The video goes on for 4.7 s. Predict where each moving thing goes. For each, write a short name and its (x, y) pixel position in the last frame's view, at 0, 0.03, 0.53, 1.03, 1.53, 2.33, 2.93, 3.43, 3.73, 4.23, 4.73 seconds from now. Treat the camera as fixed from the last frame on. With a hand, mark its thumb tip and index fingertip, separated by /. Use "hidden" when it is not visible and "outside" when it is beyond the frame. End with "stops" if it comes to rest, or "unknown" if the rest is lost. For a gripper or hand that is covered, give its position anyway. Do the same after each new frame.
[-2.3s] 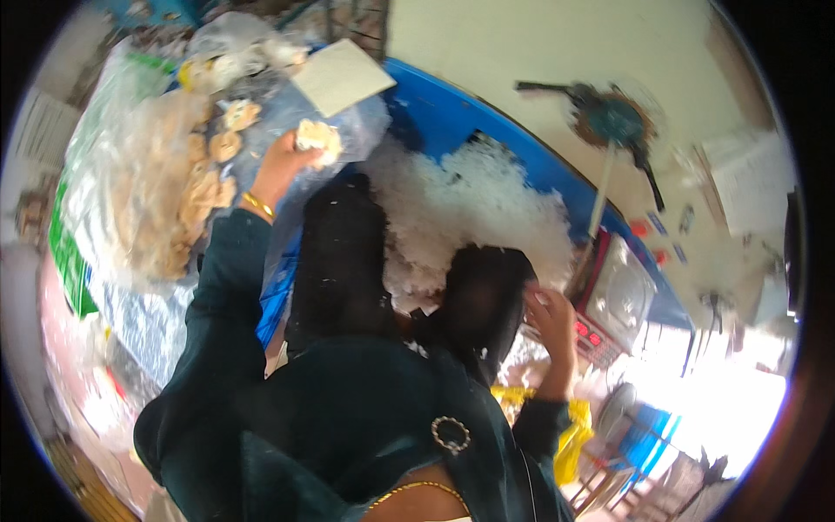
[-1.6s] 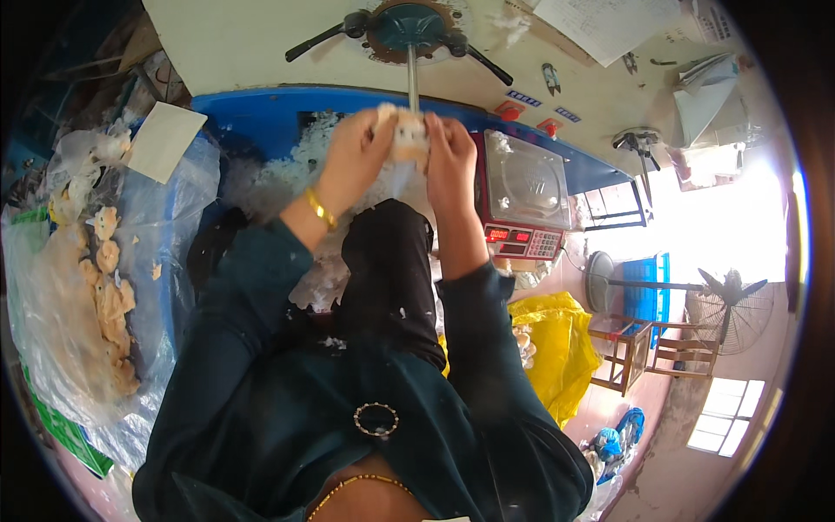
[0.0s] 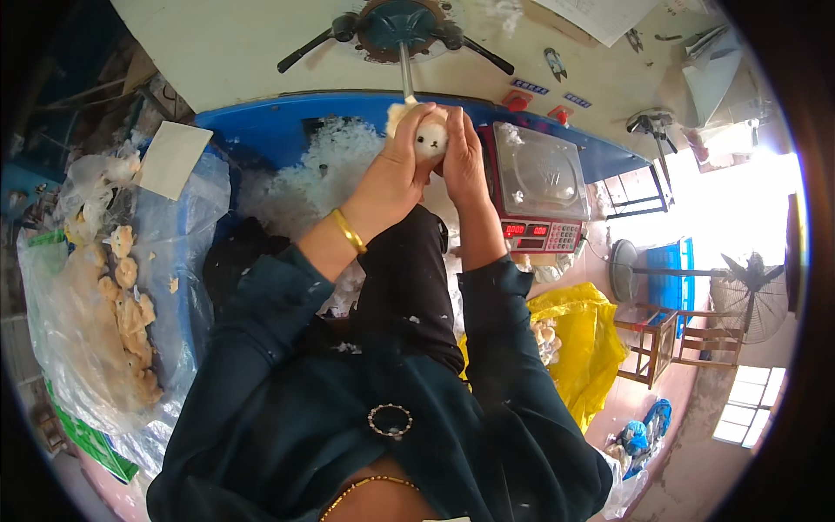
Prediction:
cream plush animal head: (423, 134) (420, 133) (422, 147) (431, 158) hidden hidden hidden hidden hidden hidden hidden
cream plush animal head: (120, 240) (120, 240) (120, 240) (120, 240) (186, 233) (372, 223) (404, 115) (406, 145) (428, 144) (403, 138) (385, 125)
left hand: (428, 162)/(427, 112) (428, 157)/(426, 109) (426, 177)/(430, 133) (424, 199)/(425, 138) (139, 245)/(136, 241) (355, 206)/(362, 204) (405, 113)/(402, 93) (412, 168)/(405, 108) (438, 174)/(433, 117) (408, 172)/(411, 115) (414, 153)/(408, 108)
right hand: (450, 111)/(431, 113) (447, 111)/(430, 113) (403, 162)/(441, 116) (426, 169)/(448, 131) (522, 265)/(528, 256) (380, 211)/(388, 204) (420, 93)/(425, 103) (433, 114)/(429, 117) (463, 104)/(435, 118) (384, 152)/(415, 112) (378, 141)/(414, 103)

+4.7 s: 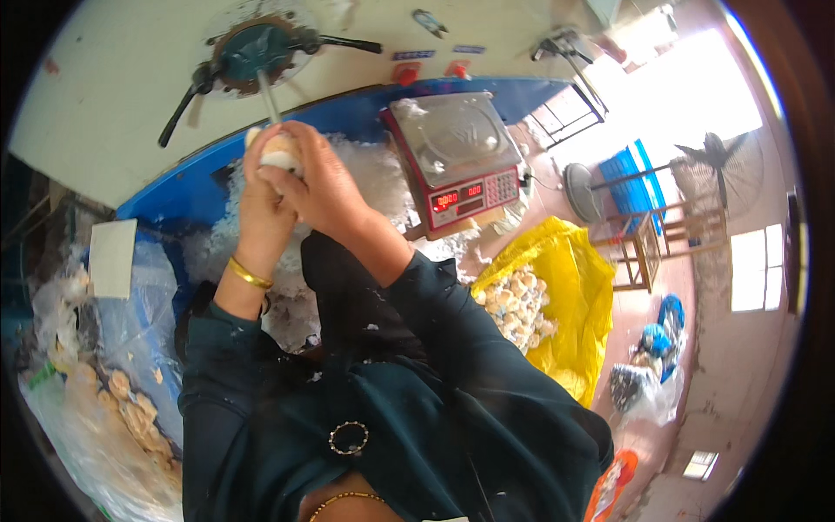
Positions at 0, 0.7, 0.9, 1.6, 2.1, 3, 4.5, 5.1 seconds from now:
cream plush animal head: (278, 153) (294, 191) (336, 266) hidden hidden hidden hidden hidden
cream plush animal head: (119, 384) (119, 384) (119, 384) (173, 301) (303, 220) (311, 158) (284, 157) (465, 152)
left hand: (305, 174)/(283, 133) (321, 213)/(300, 158) (251, 267)/(217, 230) (176, 298)/(167, 301) (281, 197)/(288, 201) (339, 179)/(308, 130) (306, 182)/(301, 146) (144, 360)/(119, 367)
right hand: (265, 178)/(287, 125) (299, 203)/(306, 156) (428, 219)/(430, 187) (276, 277)/(262, 248) (313, 174)/(322, 187) (316, 119)/(318, 124) (273, 182)/(292, 126) (460, 146)/(473, 143)

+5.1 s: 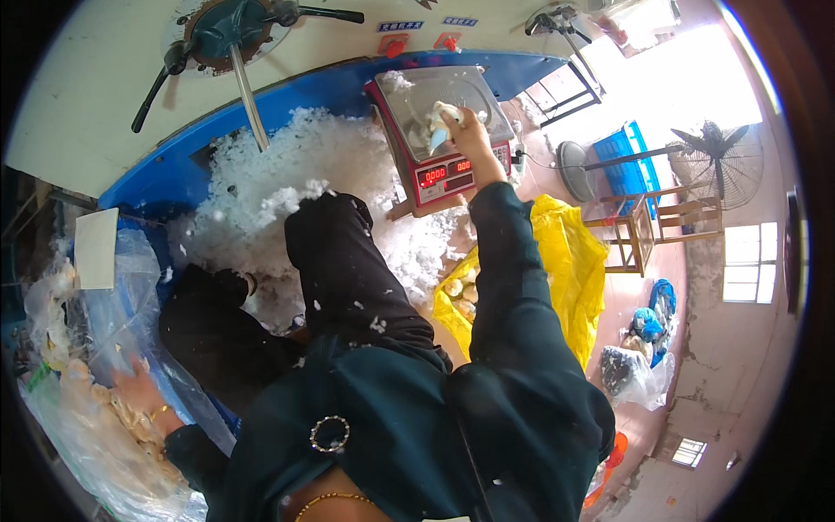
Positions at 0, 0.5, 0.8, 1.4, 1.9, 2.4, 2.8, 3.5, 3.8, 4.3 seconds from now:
cream plush animal head: hidden hidden (107, 347) (231, 226) (273, 216) (253, 101) (260, 129) (267, 141) (269, 144) (269, 119)
cream plush animal head: hidden hidden hidden (240, 275) (269, 276) (258, 150) (285, 213) (280, 216) (284, 215) (284, 200)
left hand: (132, 358)/(110, 369) (122, 369)/(112, 372) (107, 344)/(99, 348) (229, 243)/(234, 230) (264, 227)/(266, 217) (233, 85)/(241, 101) (283, 146)/(249, 105) (280, 159)/(251, 112) (284, 170)/(265, 125) (289, 150)/(261, 100)
right hand: (439, 116)/(454, 113) (480, 109)/(493, 119) (433, 108)/(465, 103) (318, 195)/(313, 157) (275, 205)/(289, 194) (250, 64)/(262, 76) (258, 96)/(268, 100) (280, 103)/(274, 101) (262, 162)/(270, 112) (257, 142)/(260, 108)

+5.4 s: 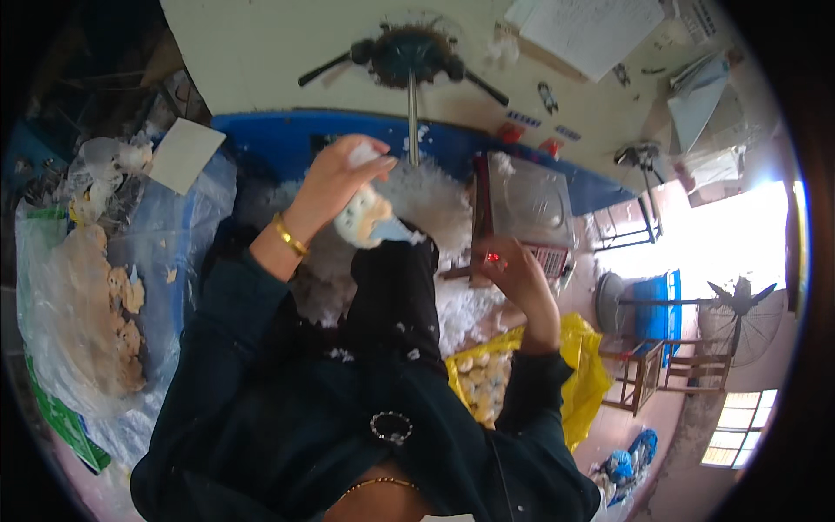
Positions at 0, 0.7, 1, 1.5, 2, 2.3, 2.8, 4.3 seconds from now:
cream plush animal head: (361, 215) (396, 216) (406, 146) (410, 146) (395, 161) (424, 157) (411, 166) hidden
left hand: (385, 167)/(383, 153) (393, 199)/(391, 201) (403, 129)/(398, 133) (422, 160)/(399, 114) (400, 184)/(399, 130) (430, 184)/(431, 138) (407, 192)/(417, 147) (341, 208)/(348, 200)
right hand: (472, 270)/(483, 253) (413, 202)/(411, 197) (422, 128)/(426, 146) (425, 126)/(425, 138) (426, 141)/(422, 142) (450, 142)/(441, 139) (396, 181)/(422, 142) (351, 211)/(361, 203)

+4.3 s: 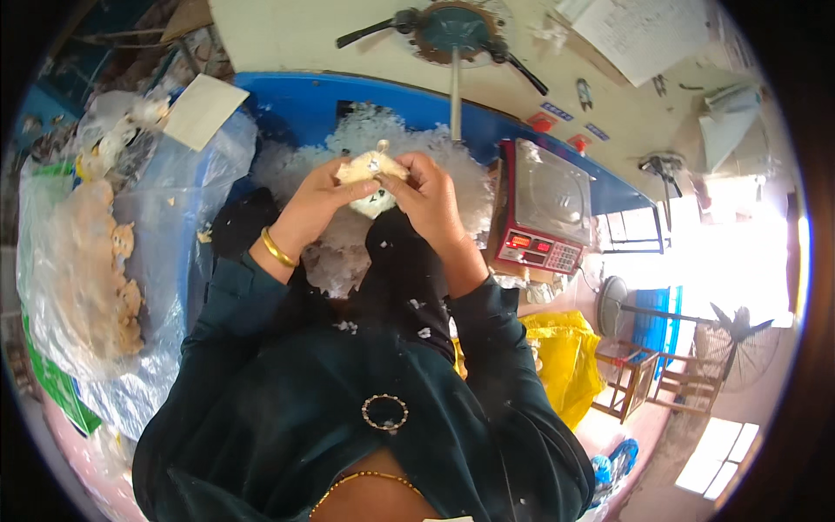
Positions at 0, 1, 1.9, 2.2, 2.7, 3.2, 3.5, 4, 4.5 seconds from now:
cream plush animal head: (372, 183) (442, 112) (451, 138) (458, 138) (452, 135) hidden hidden hidden hidden
cream plush animal head: (121, 240) (121, 240) (121, 240) (121, 240) (121, 240) (121, 240) (161, 200) (376, 182) (451, 96)
left hand: (370, 178)/(376, 170) (446, 93)/(434, 94) (449, 159)/(461, 111) (453, 162)/(472, 120) (444, 175)/(472, 131) (155, 217)/(143, 213) (169, 203)/(161, 208) (360, 177)/(361, 168) (439, 82)/(444, 91)
right hand: (378, 182)/(388, 175) (460, 94)/(455, 104) (484, 116)/(462, 115) (444, 150)/(473, 115) (444, 155)/(470, 124) (546, 291)/(562, 277) (481, 243)/(483, 235) (389, 181)/(397, 176) (462, 82)/(458, 91)

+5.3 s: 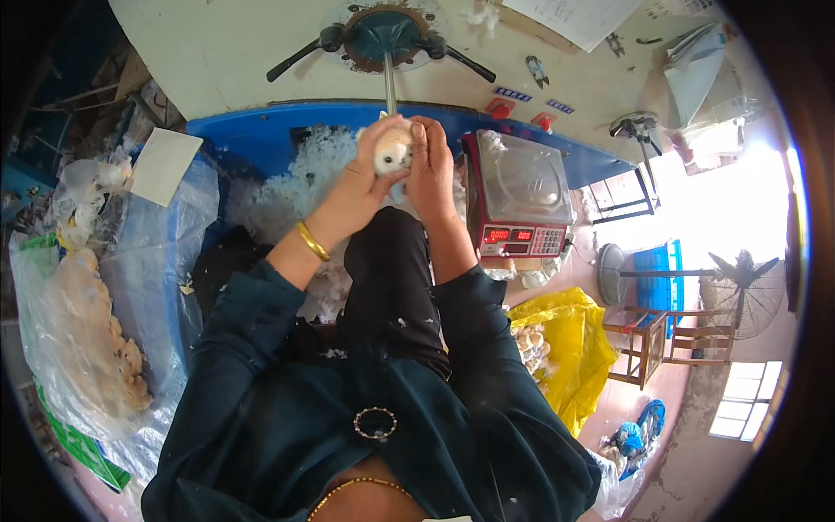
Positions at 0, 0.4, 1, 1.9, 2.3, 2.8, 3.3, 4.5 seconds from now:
cream plush animal head: (391, 151) (415, 148) (382, 152) hidden hidden hidden hidden hidden
cream plush animal head: hidden hidden hidden hidden hidden (124, 280) (171, 221) (386, 100)
clear plastic bag of plush skins: (78, 334) (78, 334) (78, 334) (67, 368) (60, 352) (74, 354) stops
left hand: (402, 173)/(398, 120) (422, 176)/(421, 121) (398, 184)/(407, 132) (103, 298)/(97, 301) (95, 262)/(99, 264) (132, 284)/(117, 271) (153, 206)/(172, 202) (376, 81)/(381, 88)
right hand: (415, 126)/(408, 125) (443, 123)/(426, 119) (386, 172)/(406, 126) (530, 303)/(539, 295) (526, 291)/(528, 287) (505, 272)/(505, 268) (328, 231)/(320, 215) (402, 78)/(396, 91)

